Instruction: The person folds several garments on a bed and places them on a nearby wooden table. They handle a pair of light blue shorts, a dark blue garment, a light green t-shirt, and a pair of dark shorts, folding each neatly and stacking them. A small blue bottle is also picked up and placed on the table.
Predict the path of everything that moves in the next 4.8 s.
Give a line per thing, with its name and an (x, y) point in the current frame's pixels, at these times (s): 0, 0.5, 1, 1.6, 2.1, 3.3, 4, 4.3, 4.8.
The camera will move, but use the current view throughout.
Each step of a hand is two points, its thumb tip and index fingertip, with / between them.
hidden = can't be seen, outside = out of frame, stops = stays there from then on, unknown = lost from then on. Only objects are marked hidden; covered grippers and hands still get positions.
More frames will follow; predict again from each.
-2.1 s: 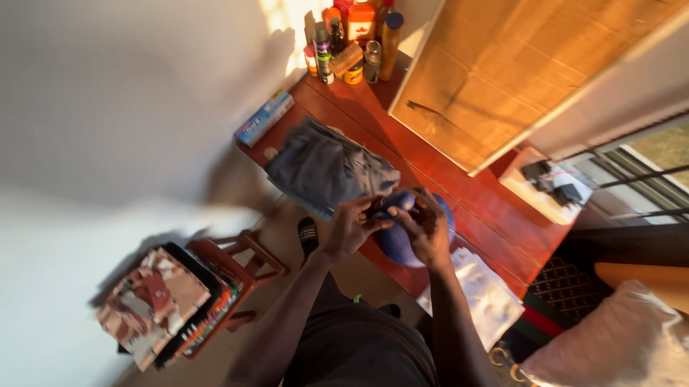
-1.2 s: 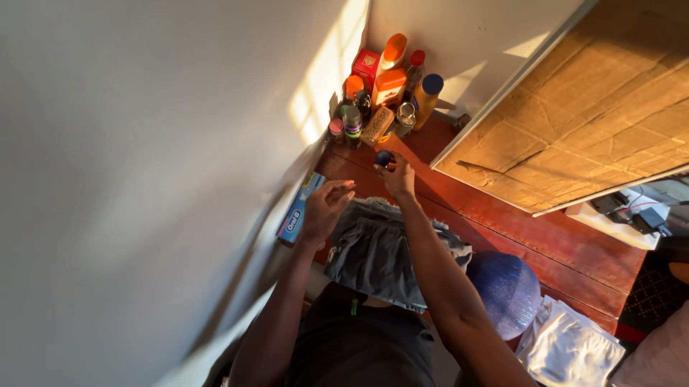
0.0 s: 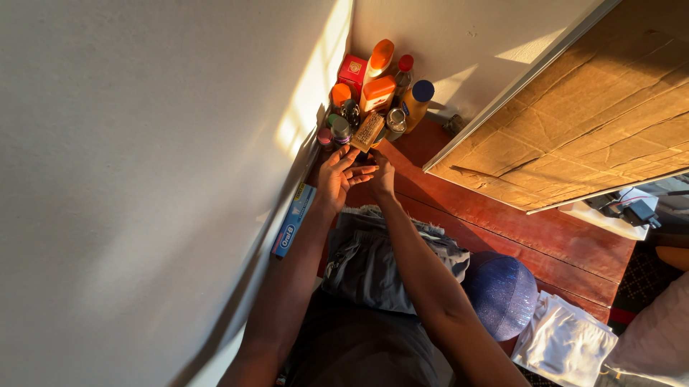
left hand: (350, 155)/(350, 144) (348, 167)/(344, 152) (360, 219)/(350, 192) (398, 293)/(399, 262) outside/(499, 377) outside outside outside outside
right hand: (362, 165)/(367, 149) (376, 173)/(386, 154) (394, 224)/(405, 197) (432, 306)/(444, 281) outside outside outside outside outside

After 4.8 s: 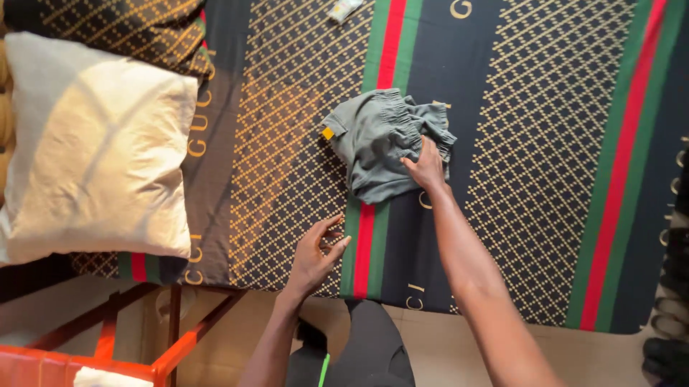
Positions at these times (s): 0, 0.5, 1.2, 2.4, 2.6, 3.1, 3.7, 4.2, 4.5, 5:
gray-blue shorts with yellow tag: (385, 143) (389, 146) (313, 292) outside outside (299, 369) outside (313, 312) (279, 294) (262, 386)
left hand: (347, 241)/(341, 217) (350, 251)/(332, 213) (274, 307)/(287, 260) outside outside (98, 362)/(100, 314) outside/(143, 369) (262, 329)/(277, 299) (320, 381)/(283, 312) outside/(204, 334)
right hand: (402, 158)/(424, 133) (379, 183)/(394, 157) (360, 287)/(363, 262) outside outside (524, 342)/(551, 335) outside/(478, 368) (351, 303)/(357, 304) (367, 328)/(323, 270) outside/(345, 288)

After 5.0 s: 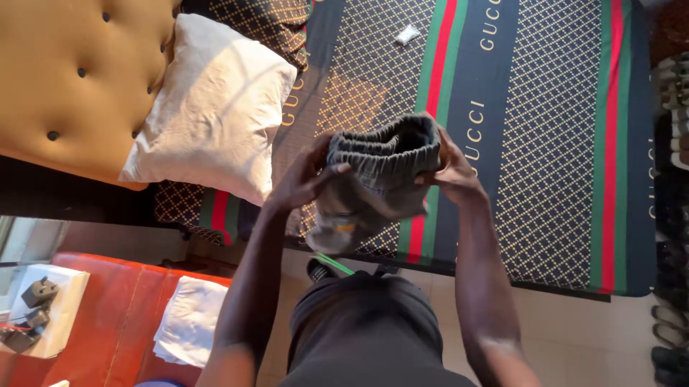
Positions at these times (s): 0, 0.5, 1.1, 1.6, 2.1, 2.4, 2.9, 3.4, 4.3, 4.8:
gray-blue shorts with yellow tag: (375, 180) (378, 158) (390, 195) (393, 107) (373, 200) (370, 205) (371, 165) (366, 164) (377, 209) (380, 220)
left hand: (347, 169)/(351, 138) (325, 154)/(321, 124) (355, 170)/(351, 142) (347, 114)/(345, 93) (343, 257)/(352, 246) (340, 264)/(346, 252) (342, 174)/(348, 157) (347, 180)/(325, 174) (359, 212)/(348, 217) (358, 219)/(342, 229)
right hand: (417, 173)/(426, 114) (419, 167)/(426, 132) (441, 177)/(435, 146) (428, 127)/(430, 91) (402, 267)/(399, 257) (401, 271)/(400, 259) (405, 180)/(397, 159) (397, 175)/(410, 168) (417, 229)/(416, 233) (417, 235)/(414, 231)

